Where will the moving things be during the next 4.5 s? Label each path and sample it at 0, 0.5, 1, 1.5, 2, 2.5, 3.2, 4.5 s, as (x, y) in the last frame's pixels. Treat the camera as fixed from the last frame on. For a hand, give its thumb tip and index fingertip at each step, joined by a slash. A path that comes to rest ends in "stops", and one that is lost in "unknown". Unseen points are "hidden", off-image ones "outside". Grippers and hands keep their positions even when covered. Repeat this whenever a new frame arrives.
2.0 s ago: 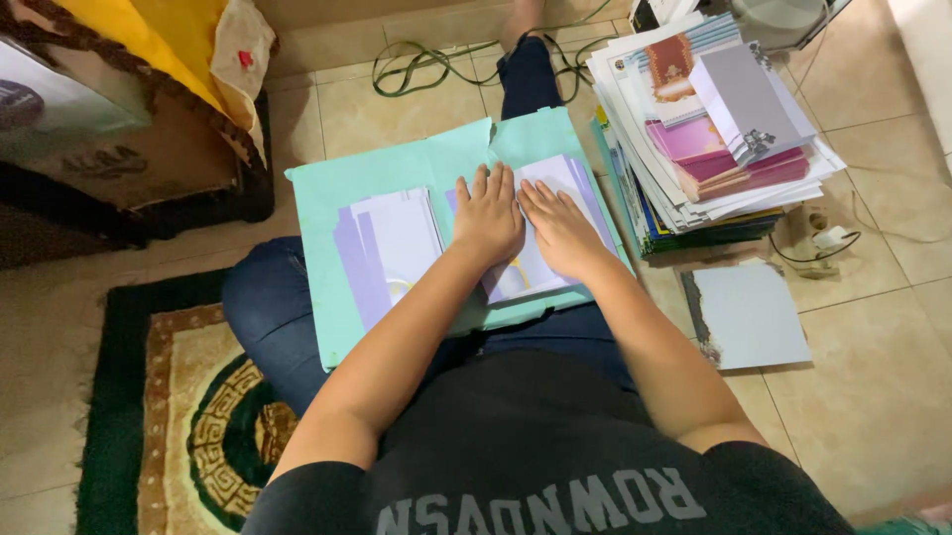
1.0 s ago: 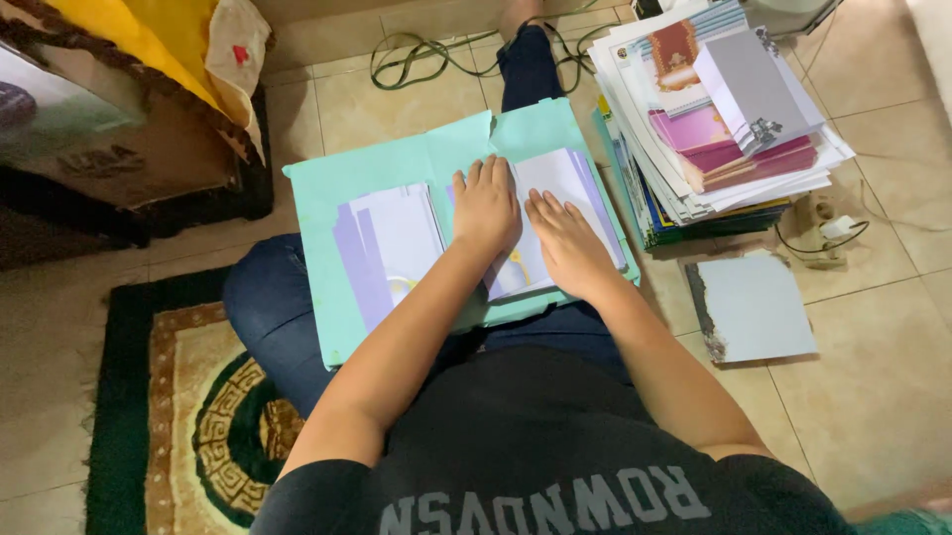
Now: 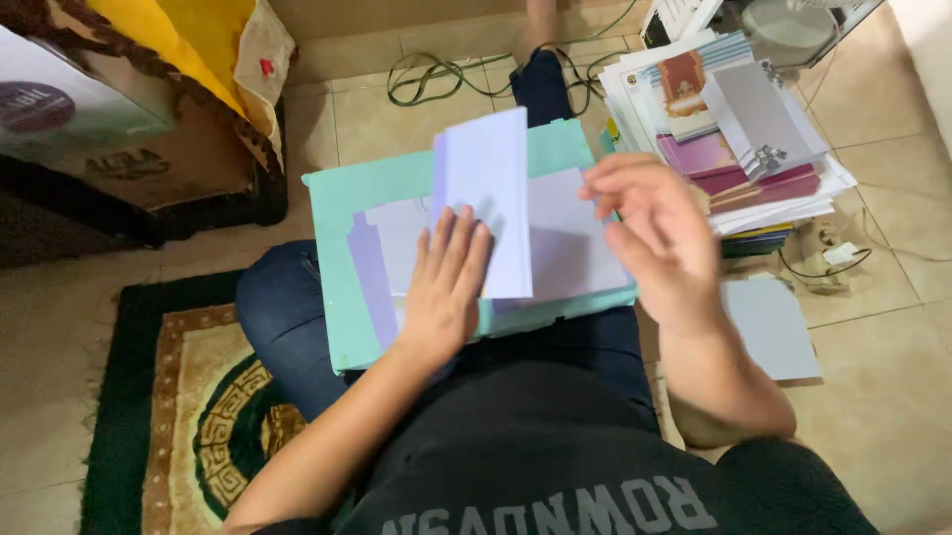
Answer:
lavender invitation card: (483, 204) (402, 265) (409, 261) (398, 273) stops
left hand: (459, 279)/(486, 231) (400, 321)/(414, 267) (434, 333)/(419, 271) (565, 268)/(559, 225) (555, 249)/(553, 225) (548, 239)/(553, 235) (535, 243)/(535, 245) (541, 227)/(537, 195)
right hand: (603, 226)/(600, 186) (422, 457)/(415, 455) (465, 393)/(490, 391) (584, 261)/(594, 233) (585, 265)/(569, 242) (586, 261)/(569, 236) (558, 251)/(552, 224) (563, 252)/(539, 215)

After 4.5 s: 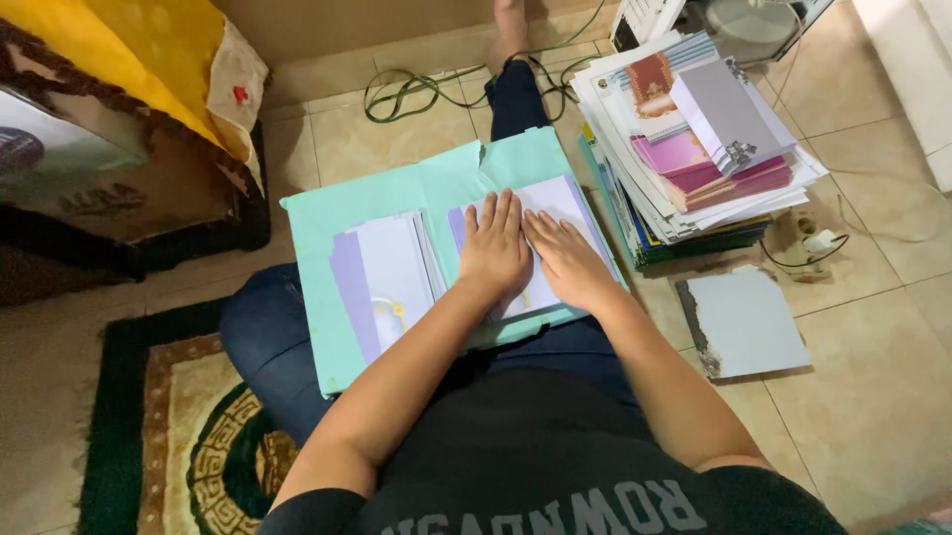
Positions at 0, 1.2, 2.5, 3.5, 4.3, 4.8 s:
right hand: (546, 256)/(520, 222) (532, 230)/(508, 200) (541, 257)/(528, 224) (539, 239)/(521, 206) (547, 264)/(526, 231) (539, 248)/(520, 215)

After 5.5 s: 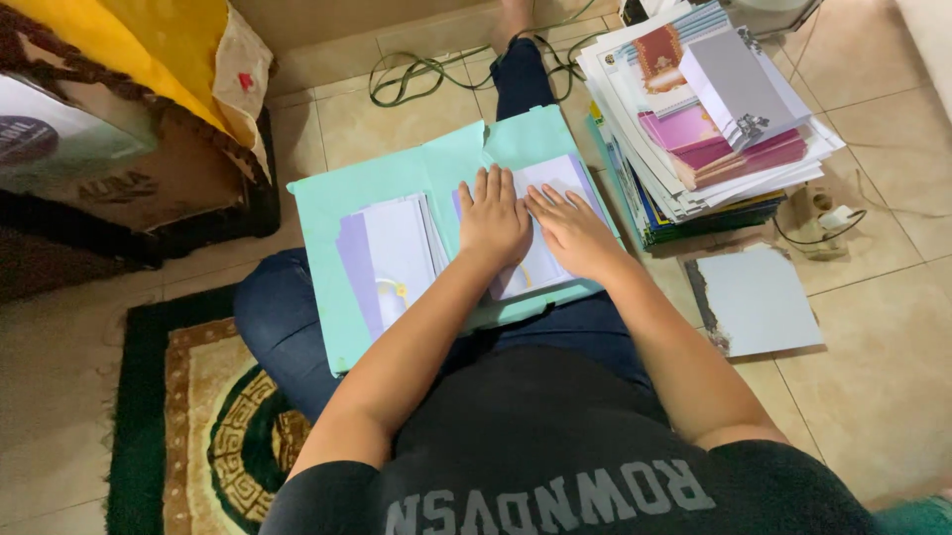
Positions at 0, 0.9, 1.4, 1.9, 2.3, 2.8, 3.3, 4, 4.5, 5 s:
left hand: (521, 203)/(507, 174) (518, 203)/(508, 171) (515, 202)/(507, 171) (518, 203)/(515, 172) (520, 208)/(505, 175) (533, 244)/(520, 206) (532, 246)/(520, 206) (531, 244)/(520, 204) (532, 245)/(520, 205) (546, 260)/(548, 222)
right hand: (544, 228)/(522, 199) (553, 246)/(529, 219) (541, 226)/(523, 195) (538, 218)/(520, 188) (552, 246)/(528, 218) (530, 203)/(509, 173) (536, 218)/(514, 186) (554, 249)/(531, 214) (532, 211)/(512, 180) (551, 222)/(537, 193)

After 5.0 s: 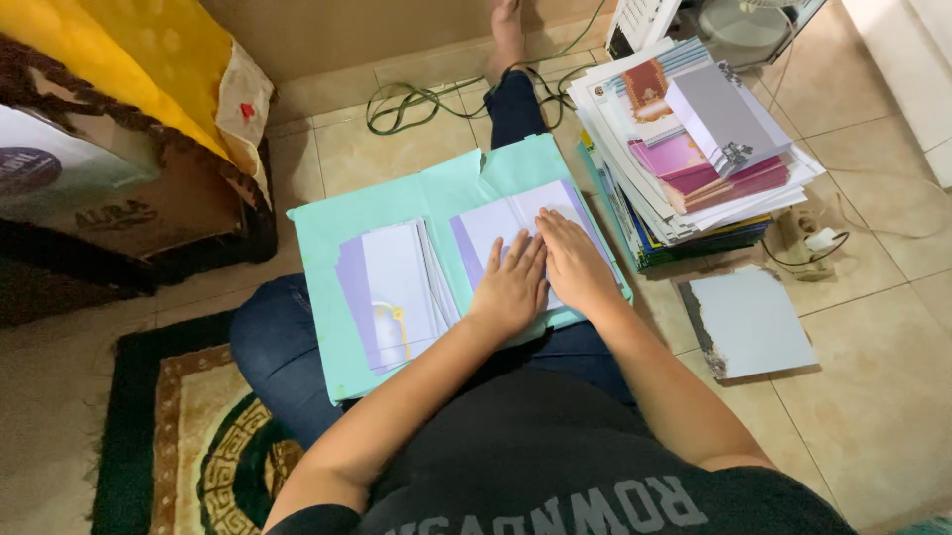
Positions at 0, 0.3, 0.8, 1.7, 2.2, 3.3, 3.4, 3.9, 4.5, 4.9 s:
lavender invitation card: (525, 257) (501, 275) (389, 289) (385, 296) stops
lavender invitation card: hidden (525, 237) (525, 237) (525, 237) (529, 245) (506, 245) (511, 245) (504, 247) (511, 254) (521, 252)
left hand: (546, 284)/(547, 247) (538, 332)/(542, 275) (431, 329)/(445, 298) (544, 279)/(537, 237) (542, 257)/(534, 237) (537, 249)/(536, 234) (535, 249)/(537, 237) (521, 241)/(533, 234) (516, 261)/(509, 229) (527, 247)/(523, 212)
right hand: (549, 247)/(535, 220) (554, 248)/(536, 220) (552, 249)/(538, 223) (575, 259)/(596, 230) (567, 254)/(557, 235) (580, 249)/(571, 230) (587, 246)/(590, 221) (542, 269)/(530, 238) (553, 276)/(526, 244) (559, 278)/(531, 251)

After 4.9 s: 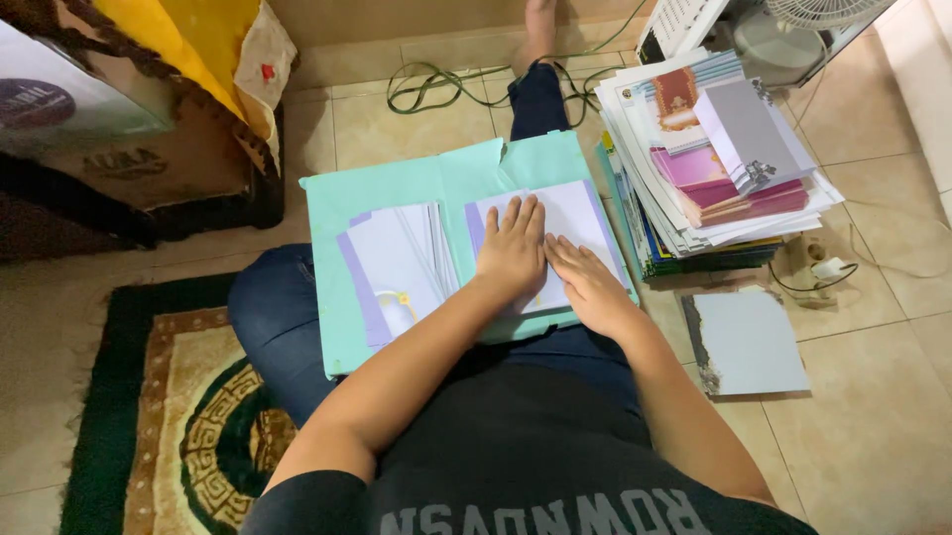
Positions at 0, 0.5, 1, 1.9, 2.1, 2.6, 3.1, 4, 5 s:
left hand: (540, 244)/(540, 208) (532, 233)/(527, 201) (529, 230)/(528, 197) (532, 230)/(524, 196) (531, 230)/(524, 196) (531, 230)/(521, 196) (531, 230)/(522, 197) (529, 223)/(522, 190) (534, 223)/(527, 190)
right hand: (569, 279)/(543, 249) (558, 257)/(537, 223) (549, 242)/(533, 207) (551, 254)/(539, 220) (562, 275)/(538, 244) (554, 255)/(531, 224) (547, 237)/(532, 203) (553, 245)/(538, 210) (565, 288)/(539, 254)

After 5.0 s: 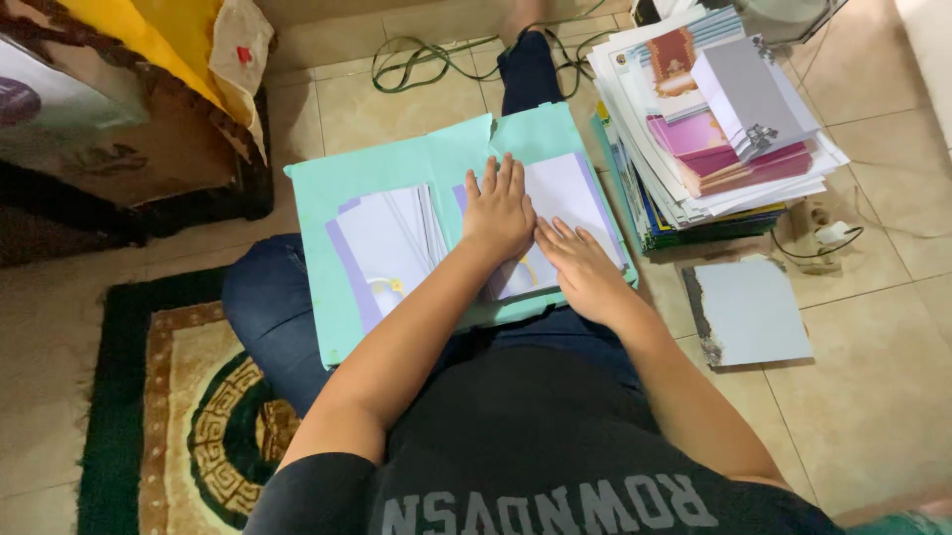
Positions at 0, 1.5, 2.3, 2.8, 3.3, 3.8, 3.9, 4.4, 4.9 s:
lavender invitation card: (537, 227) (532, 232) (561, 158) (448, 195) (389, 257) stops
left hand: (526, 200)/(518, 166) (513, 202)/(507, 164) (519, 198)/(514, 165) (425, 225)/(374, 175) (374, 273)/(333, 230) (528, 232)/(508, 196) (537, 234)/(503, 194) (527, 232)/(513, 206) (522, 237)/(516, 219)
right hand: (561, 266)/(532, 233) (560, 259)/(537, 224) (614, 204)/(606, 188) (584, 215)/(568, 204) (484, 411)/(486, 375) (536, 259)/(563, 280) (576, 232)/(586, 242) (581, 218)/(600, 200) (580, 220)/(599, 204)

